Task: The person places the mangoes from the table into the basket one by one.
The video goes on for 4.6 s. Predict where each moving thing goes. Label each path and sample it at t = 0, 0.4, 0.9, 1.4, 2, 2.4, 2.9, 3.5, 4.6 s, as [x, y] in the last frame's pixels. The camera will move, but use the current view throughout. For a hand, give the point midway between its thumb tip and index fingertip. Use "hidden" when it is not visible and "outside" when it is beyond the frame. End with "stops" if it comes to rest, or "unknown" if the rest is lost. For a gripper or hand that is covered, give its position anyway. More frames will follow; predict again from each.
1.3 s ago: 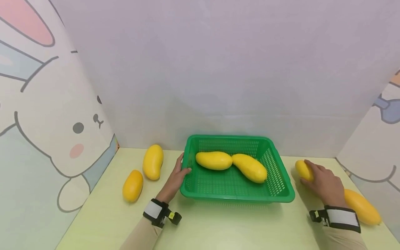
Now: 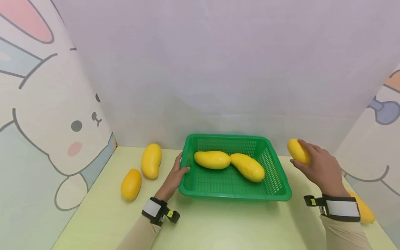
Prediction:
yellow mango: [301, 153] [295, 148] [288, 147] [280, 146] [270, 146] [262, 147] [253, 149] [243, 150] [229, 155]
right hand: [298, 151] [291, 147] [285, 147] [277, 146] [268, 146] [260, 147] [250, 149] [242, 150] [227, 156]

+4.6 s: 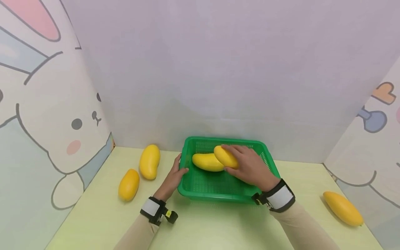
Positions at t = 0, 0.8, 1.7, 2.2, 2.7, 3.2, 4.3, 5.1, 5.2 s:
yellow mango: [227, 157] [220, 159] [213, 160] [208, 163] [207, 166] [205, 171] [203, 178] [201, 181] [201, 181]
right hand: [225, 157] [218, 159] [211, 160] [208, 163] [206, 168] [203, 172] [202, 179] stops

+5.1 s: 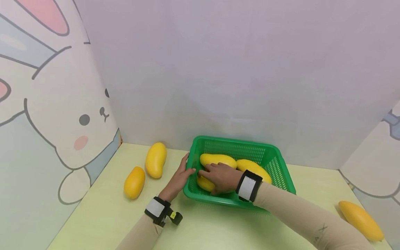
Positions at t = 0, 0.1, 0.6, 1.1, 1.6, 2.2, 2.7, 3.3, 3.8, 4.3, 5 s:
yellow mango: [208, 184] [208, 184] [208, 184] [208, 184] [211, 185] [217, 185] stops
right hand: [208, 184] [208, 184] [208, 184] [208, 185] [209, 184] [212, 180] [218, 172] [225, 169] [234, 169] [246, 169] [261, 173]

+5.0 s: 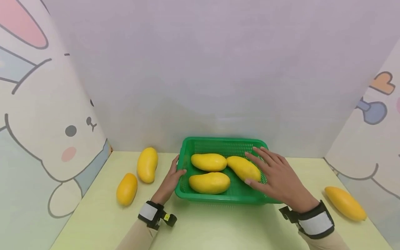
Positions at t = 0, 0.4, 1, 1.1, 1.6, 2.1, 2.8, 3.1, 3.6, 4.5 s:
right hand: [249, 167] [255, 168] [261, 172] [261, 172] [261, 172] [263, 171] [272, 168] [277, 166] [282, 164] [293, 163]

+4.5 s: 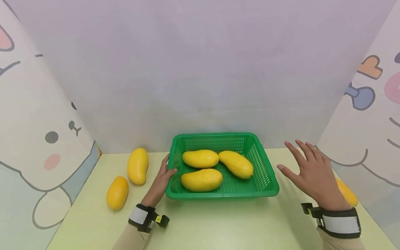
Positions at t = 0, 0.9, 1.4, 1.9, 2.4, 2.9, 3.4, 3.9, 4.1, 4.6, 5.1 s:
orange-yellow mango: [346, 193] [346, 193] [346, 193] [346, 193] [346, 193] [346, 193] [346, 193] [346, 193] [346, 193] [325, 181] [326, 181]
right hand: [284, 156] [301, 156] [306, 157] [309, 162] [311, 167] [311, 170] [311, 172] [313, 175] [314, 178] [321, 179] [322, 180]

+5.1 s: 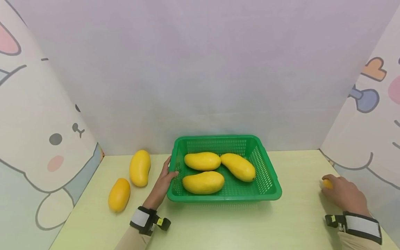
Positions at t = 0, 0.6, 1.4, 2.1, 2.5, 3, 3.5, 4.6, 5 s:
orange-yellow mango: [328, 184] [329, 184] [327, 179] [325, 174] [324, 173] [322, 173] [315, 169] [308, 167] [304, 168]
right hand: [326, 183] [326, 183] [323, 177] [318, 172] [316, 170] [313, 170] [306, 166] [298, 163] [294, 163]

